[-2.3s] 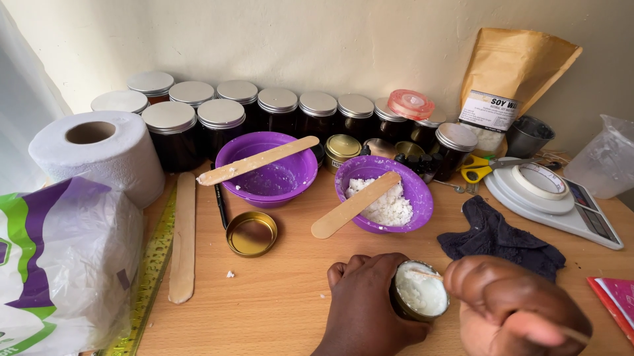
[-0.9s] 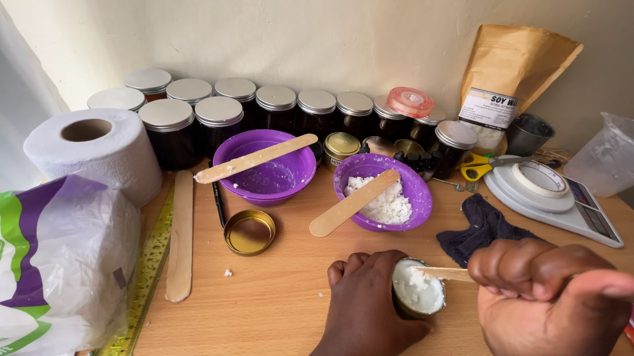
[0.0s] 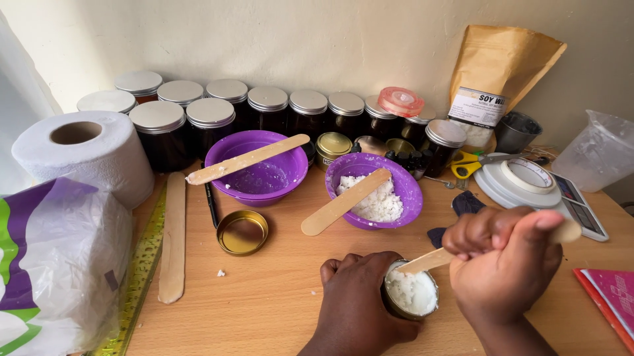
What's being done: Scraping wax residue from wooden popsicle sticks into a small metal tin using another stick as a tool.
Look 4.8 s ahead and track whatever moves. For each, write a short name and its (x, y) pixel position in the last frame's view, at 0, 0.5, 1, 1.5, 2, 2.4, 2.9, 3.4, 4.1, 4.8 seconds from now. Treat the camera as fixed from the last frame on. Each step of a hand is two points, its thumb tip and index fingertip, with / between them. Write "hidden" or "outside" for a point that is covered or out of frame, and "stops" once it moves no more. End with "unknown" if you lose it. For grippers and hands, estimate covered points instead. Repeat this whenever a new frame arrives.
wax-tipped wooden popsicle stick: (480, 247) (506, 259) (472, 292) (478, 246) (478, 249) (477, 251) (502, 264) (472, 287) (489, 251) (476, 293)
left hand: (417, 332)/(403, 265) (400, 327)/(387, 244) (413, 327)/(402, 276) (416, 326)/(407, 271) (414, 319)/(405, 274) (402, 324)/(398, 261) (428, 329)/(395, 252) (421, 329)/(407, 271) (418, 315)/(398, 255) (416, 326)/(402, 268)
right hand: (559, 217)/(501, 245) (621, 226)/(540, 260) (502, 317)/(478, 321) (563, 207)/(507, 236) (566, 208)/(511, 238) (566, 208)/(512, 243) (615, 246)/(536, 270) (499, 301)/(468, 311) (591, 206)/(526, 245) (506, 308)/(473, 313)

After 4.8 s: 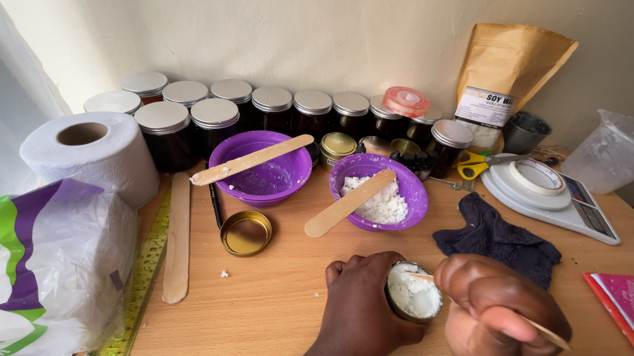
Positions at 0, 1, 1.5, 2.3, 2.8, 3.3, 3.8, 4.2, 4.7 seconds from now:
wax-tipped wooden popsicle stick: (483, 305) (514, 286) (473, 298) (509, 276) (443, 313) (492, 255) (515, 272) (437, 285) (482, 299)
left hand: (421, 333)/(407, 274) (422, 328)/(399, 264) (414, 335)/(412, 282) (433, 340)/(398, 260) (425, 332)/(414, 301) (420, 335)/(419, 286) (434, 348)/(396, 237) (424, 337)/(414, 280) (425, 340)/(416, 284)
right hand: (515, 323)/(480, 324) (613, 296)/(530, 300) (492, 322)/(462, 317) (626, 267)/(557, 282) (455, 338)/(458, 351) (583, 216)/(520, 246) (631, 250)/(551, 277) outside/(487, 348) (516, 323)/(480, 321)

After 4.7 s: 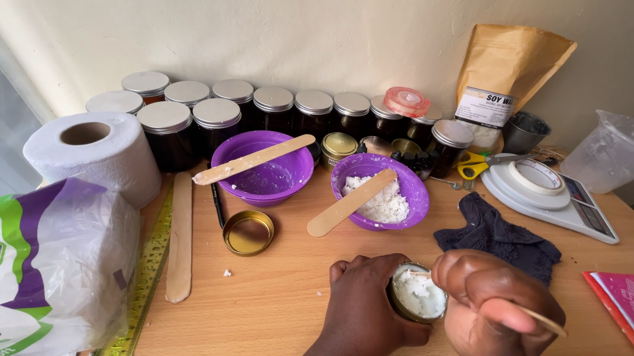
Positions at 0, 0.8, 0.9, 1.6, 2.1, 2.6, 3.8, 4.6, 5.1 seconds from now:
small gold metal tin with wax: (417, 294) (418, 290) (417, 287) (400, 195) (408, 186) (409, 187) (407, 158) (337, 289) (320, 274)
wax-tipped wooden popsicle stick: (483, 297) (504, 264) (510, 268) (513, 231) (499, 224) (470, 252) (468, 230) (418, 254) (418, 254)
left hand: (425, 338)/(416, 283) (417, 325)/(413, 271) (418, 316)/(414, 263) (370, 204)/(409, 156) (377, 181)/(428, 157) (390, 187)/(430, 175) (385, 181)/(393, 144) (358, 318)/(336, 262) (337, 302)/(321, 252)
right hand: (517, 319)/(481, 318) (607, 249)/(530, 265) (593, 263)/(525, 279) (505, 198)/(477, 188) (503, 210)/(468, 200) (439, 237)/(424, 230) (447, 216)/(444, 208) (407, 251)/(415, 242) (382, 273)/(381, 261)

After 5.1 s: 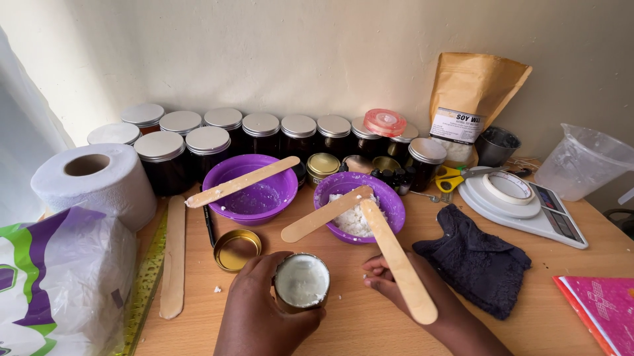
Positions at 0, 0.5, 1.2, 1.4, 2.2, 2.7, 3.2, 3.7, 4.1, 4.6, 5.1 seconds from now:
small gold metal tin with wax: (301, 284) (304, 286) (365, 331) (377, 308) (375, 295) stops
wax-tipped wooden popsicle stick: (398, 260) (398, 260) (398, 260) (398, 260) (412, 250) (379, 217) (388, 218) (406, 227) (401, 228) (394, 226) (405, 235)
left hand: (318, 309)/(302, 263) (322, 311)/(306, 265) (359, 348)/(362, 297) (382, 330)/(369, 279) (292, 214)/(304, 217) (287, 219)/(297, 225) (286, 223)/(293, 223) (280, 215)/(287, 217) (315, 212)/(319, 207) stops
right hand: (365, 282)/(364, 270) (390, 267)/(388, 269) (390, 205)/(387, 196) (406, 218)/(399, 235) (406, 245)/(407, 253) (391, 249)/(380, 220) (398, 243)/(394, 221) (413, 235)/(408, 221) (403, 234)/(398, 219) (398, 238)/(393, 222) (412, 246)/(406, 233)

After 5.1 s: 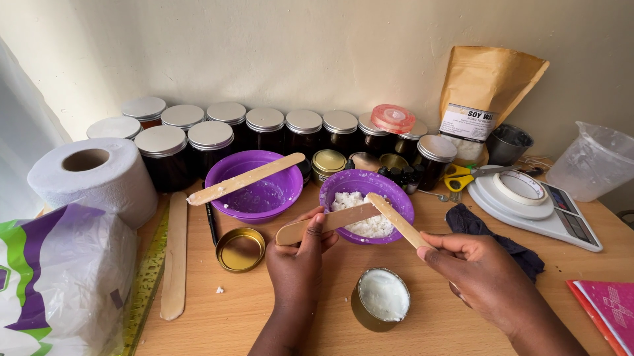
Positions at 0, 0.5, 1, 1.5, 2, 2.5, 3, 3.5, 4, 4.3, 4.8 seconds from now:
wax-tipped wooden popsicle stick: (413, 237) (429, 233) (411, 219) (410, 245) (441, 236) (400, 218) (422, 228) (427, 240) (443, 233) (429, 228) (399, 236)
wide wooden popsicle stick: (328, 222) (326, 217) (335, 223) (316, 212) (327, 219) (329, 219) (320, 216) (324, 218) (319, 210) (318, 216) (318, 227)
left hand: (319, 214)/(323, 209) (310, 211)/(314, 209) (321, 215)/(326, 212) (297, 212)/(302, 208) (312, 213)/(316, 210) (312, 213)/(317, 210) (303, 211)/(309, 210) (309, 212)/(314, 208) (301, 209)/(304, 203) (299, 208)/(312, 204) (306, 227)/(310, 255)
right hand: (420, 250)/(413, 235) (441, 242)/(426, 230) (419, 240)/(417, 218) (420, 264)/(419, 248) (453, 233)/(432, 234) (420, 242)/(411, 227) (443, 237)/(422, 252) (435, 234)/(417, 247) (456, 231)/(434, 239) (451, 232)/(432, 234) (422, 255)/(409, 245)

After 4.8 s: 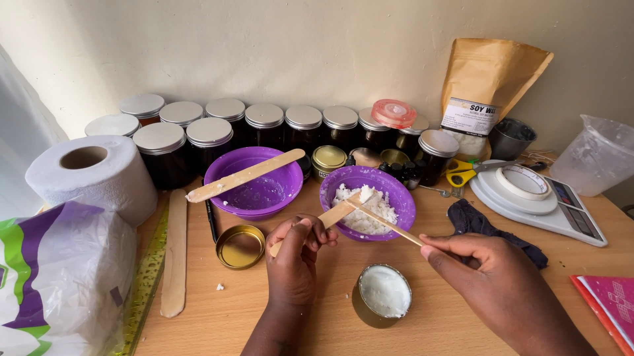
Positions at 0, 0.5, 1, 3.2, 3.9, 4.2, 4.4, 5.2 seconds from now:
wax-tipped wooden popsicle stick: (401, 232) (411, 220) (408, 223) (413, 222) (400, 220) (404, 222) (408, 224) (434, 232)
wide wooden popsicle stick: (319, 223) (323, 222) (327, 207) (320, 205) (315, 209) (317, 211) (317, 213) (306, 209)
left hand: (307, 223)/(311, 252) (299, 236)/(301, 256) (283, 205)/(308, 205) (313, 207)/(318, 190) (305, 206)/(309, 207) (304, 207)/(308, 210) (301, 207)/(307, 212) (292, 205)/(301, 208)
right hand: (424, 251)/(411, 241) (433, 238)/(426, 234) (422, 248)/(422, 212) (486, 324)/(453, 316) (431, 261)/(431, 225) (430, 257)/(429, 229) (432, 252)/(431, 227) (479, 238)/(479, 232)

